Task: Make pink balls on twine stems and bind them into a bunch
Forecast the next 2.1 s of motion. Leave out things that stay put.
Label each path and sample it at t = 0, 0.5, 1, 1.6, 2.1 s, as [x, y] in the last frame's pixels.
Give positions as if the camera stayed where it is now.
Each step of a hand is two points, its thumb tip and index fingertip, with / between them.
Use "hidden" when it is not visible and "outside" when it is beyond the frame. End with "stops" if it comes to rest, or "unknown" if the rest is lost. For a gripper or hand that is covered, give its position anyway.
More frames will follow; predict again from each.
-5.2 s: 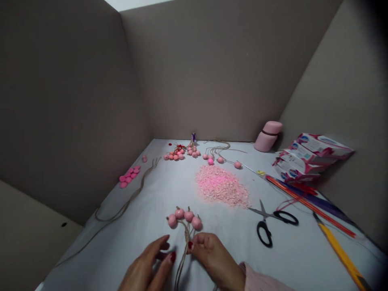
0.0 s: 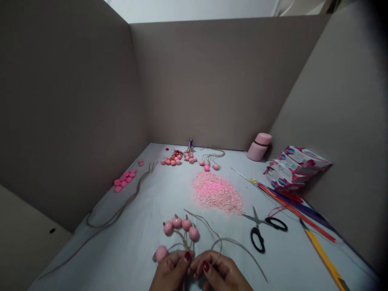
bunch of pink balls on twine stems: [182, 232] [182, 231] [182, 232] [177, 225] [174, 226]
pink ball on twine stem: [161, 254] [162, 252] [164, 252] [164, 253] [167, 243]

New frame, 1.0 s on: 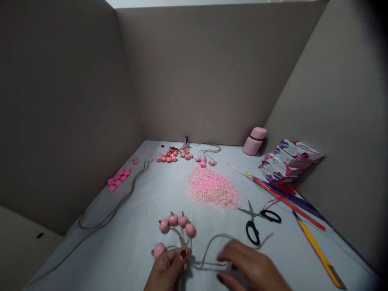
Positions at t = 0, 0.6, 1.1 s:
bunch of pink balls on twine stems: [178, 229] [173, 223] [170, 223]
pink ball on twine stem: [159, 251] [160, 250] [163, 241]

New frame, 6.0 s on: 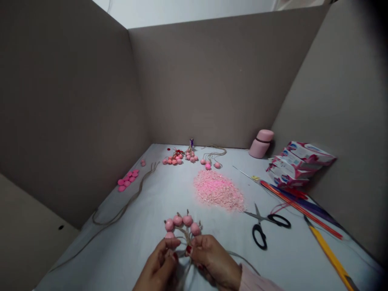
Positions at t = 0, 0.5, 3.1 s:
left hand: [180, 250]/[182, 246] [168, 252]/[172, 242] [170, 256]/[173, 251]
right hand: [186, 253]/[192, 254] [185, 253]/[192, 255] [183, 256]/[188, 268]

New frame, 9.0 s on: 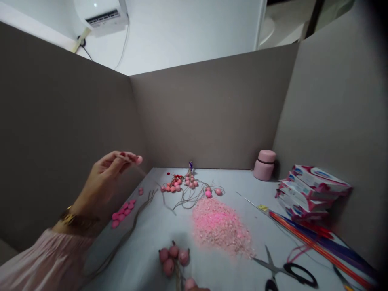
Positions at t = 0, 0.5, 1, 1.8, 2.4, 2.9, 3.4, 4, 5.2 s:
pink ball on twine stem: [139, 160] [139, 237] [142, 267] hidden hidden [149, 279] [149, 280] stops
left hand: [127, 155]/[133, 158] [130, 230]/[138, 238] outside/[132, 282] unknown

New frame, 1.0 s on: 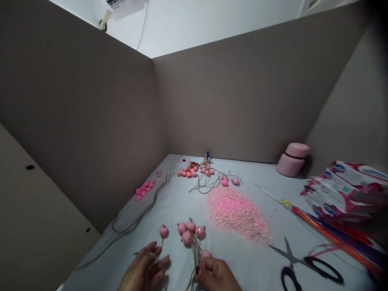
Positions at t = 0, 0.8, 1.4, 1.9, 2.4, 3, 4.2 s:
pink ball on twine stem: [164, 232] hidden hidden [171, 242] stops
right hand: [191, 267]/[193, 282] [192, 266]/[192, 281] [194, 266]/[197, 281] [195, 260]/[201, 277] [194, 260]/[200, 276] [192, 272]/[194, 282] [187, 281]/[193, 288]

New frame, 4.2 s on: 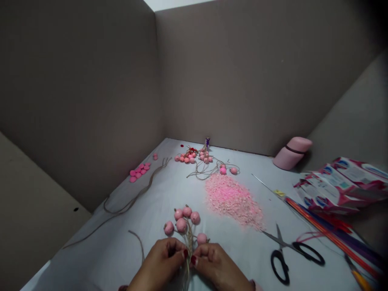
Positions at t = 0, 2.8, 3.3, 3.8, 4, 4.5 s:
pink ball on twine stem: [169, 228] [175, 246] [174, 245] [174, 244] [174, 242] [174, 236]
right hand: [186, 265]/[191, 269] [187, 263]/[188, 275] [186, 263]/[190, 275] [185, 265]/[190, 277] [184, 263]/[187, 276] [186, 265]/[186, 275]

